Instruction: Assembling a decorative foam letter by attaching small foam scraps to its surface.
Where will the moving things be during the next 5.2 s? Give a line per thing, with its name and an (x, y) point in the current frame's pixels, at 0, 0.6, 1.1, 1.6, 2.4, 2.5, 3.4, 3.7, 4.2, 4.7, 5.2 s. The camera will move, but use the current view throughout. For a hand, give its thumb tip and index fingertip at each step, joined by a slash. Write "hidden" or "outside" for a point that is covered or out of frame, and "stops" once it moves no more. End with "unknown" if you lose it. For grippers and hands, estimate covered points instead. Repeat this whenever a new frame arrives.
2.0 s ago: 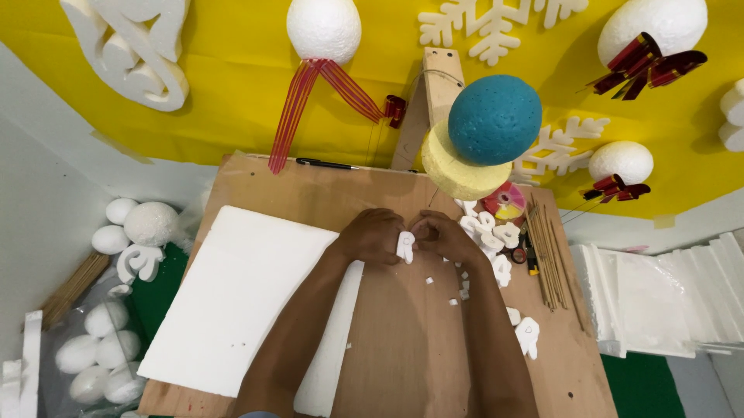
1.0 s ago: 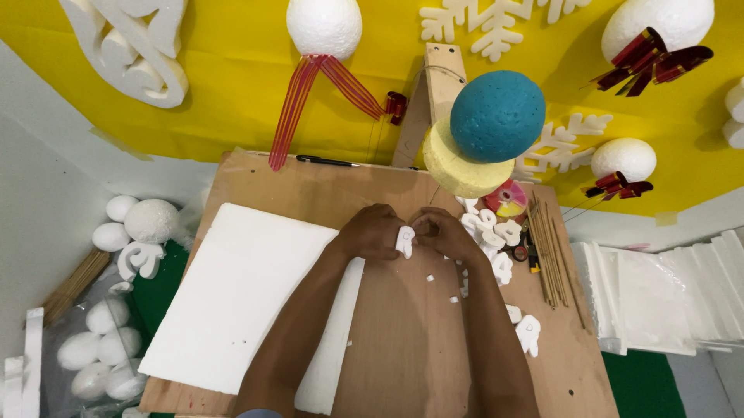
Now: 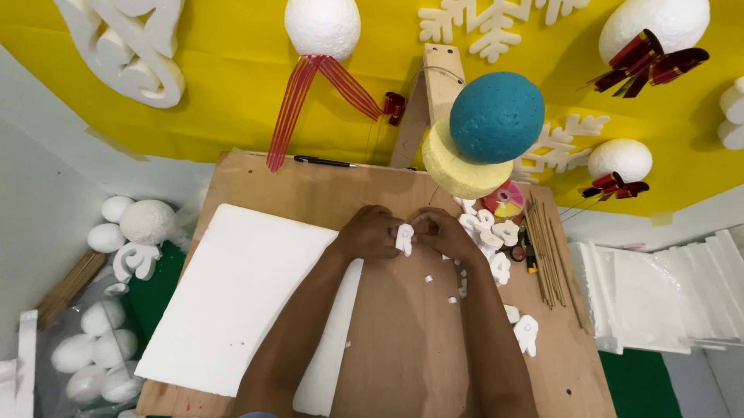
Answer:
white foam letter R: (405, 239) (405, 238) (406, 239) (407, 238) (408, 238) (408, 237) (408, 237) (409, 234) (406, 228) (405, 223) (410, 214)
left hand: (398, 254)/(405, 227) (400, 253)/(409, 224) (401, 254)/(407, 229) (397, 252)/(393, 237) (399, 253)/(398, 238) (400, 252)/(398, 237) (399, 251)/(399, 237) (399, 249)/(399, 234) (398, 246)/(398, 230) (396, 237)/(396, 223) (399, 228)/(405, 210)
right hand: (410, 239)/(410, 221) (408, 238)/(409, 220) (412, 242)/(410, 221) (412, 259)/(408, 223) (413, 258)/(409, 224) (414, 257)/(409, 223) (412, 256)/(411, 221) (413, 252)/(408, 220) (413, 246)/(412, 229) (413, 241)/(408, 225) (414, 229)/(412, 212)

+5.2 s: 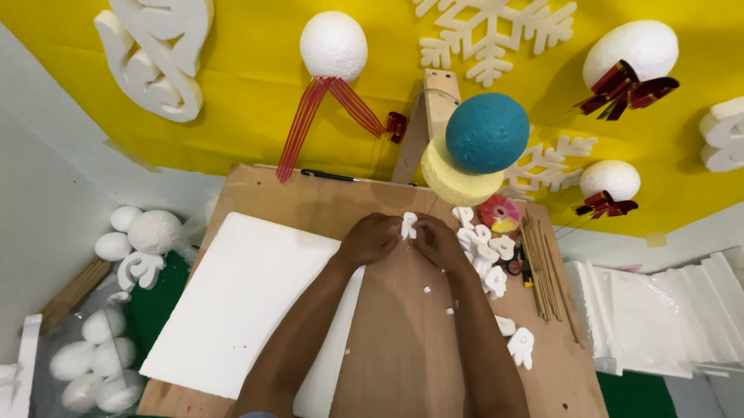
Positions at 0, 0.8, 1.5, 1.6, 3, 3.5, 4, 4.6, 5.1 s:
white foam letter R: (409, 225) (440, 271) (403, 286) (403, 285) (392, 274) (405, 293) (497, 271) (498, 277) (498, 277)
narrow white foam letter: (505, 325) (505, 325) (505, 325) (505, 325) (505, 325) (505, 325) (505, 325) (500, 323) (489, 300)
left hand: (398, 238)/(405, 222) (394, 266)/(400, 267) (405, 287)/(402, 286) (405, 291)/(401, 285) (387, 271)/(392, 266) (402, 290)/(399, 289) (406, 296)/(411, 299) (406, 295)/(409, 291) (367, 259)/(368, 251)
right hand: (413, 240)/(411, 224) (439, 289)/(456, 276) (406, 307)/(410, 289) (411, 303)/(415, 286) (447, 289)/(444, 286) (425, 292)/(422, 274) (505, 276)/(517, 266) (496, 335)/(509, 322) (491, 312)/(499, 299)

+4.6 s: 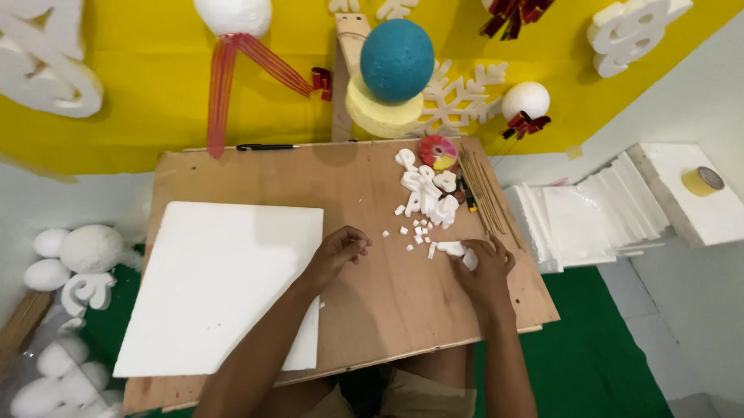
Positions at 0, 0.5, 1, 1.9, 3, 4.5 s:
narrow white foam letter: (452, 247) (438, 227) (360, 180) (353, 186) (354, 189) (355, 192)
left hand: (365, 242)/(367, 239) (320, 216)/(319, 209) (320, 177)/(318, 168) (343, 198)/(348, 196) (342, 202)/(351, 199) (348, 206)/(348, 206)
right hand: (451, 259)/(461, 246) (442, 239)/(447, 225) (367, 186)/(363, 180) (362, 186)/(355, 182) stops

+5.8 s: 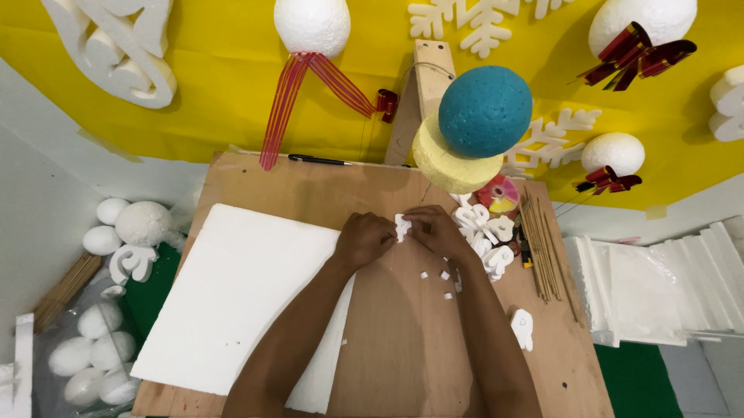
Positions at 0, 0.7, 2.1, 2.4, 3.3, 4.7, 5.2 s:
narrow white foam letter: (402, 228) (400, 227) (406, 212) stops
left hand: (392, 240)/(394, 238) (390, 240)/(390, 236) (381, 229)/(395, 223) (381, 230)/(394, 229) (383, 234)/(396, 231) stops
right hand: (409, 230)/(402, 217) (408, 230)/(401, 217) (412, 215)/(407, 206) (406, 220)/(400, 212) stops

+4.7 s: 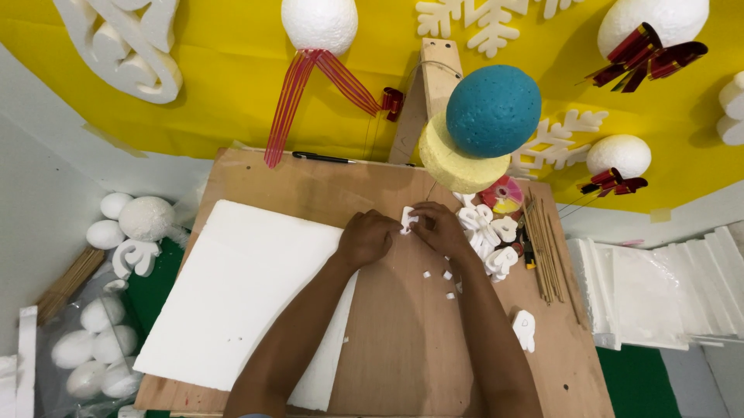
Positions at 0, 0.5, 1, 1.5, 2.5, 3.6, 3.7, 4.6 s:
narrow white foam letter: (408, 218) (409, 216) (404, 218) (403, 222) (402, 217) (423, 200) (416, 206) (404, 223)
left hand: (386, 235)/(400, 231) (382, 235)/(404, 231) (390, 232)/(395, 228) (391, 234)/(396, 230) (388, 229)/(392, 229) (383, 224)/(394, 216) (382, 223)/(395, 214) (391, 234)/(397, 231)
right hand: (411, 224)/(408, 213) (412, 222)/(410, 210) (413, 218)/(407, 211) (414, 223)/(407, 213) (409, 220)/(406, 208) (423, 210)/(433, 194) (419, 210)/(425, 195) (410, 224)/(406, 214)

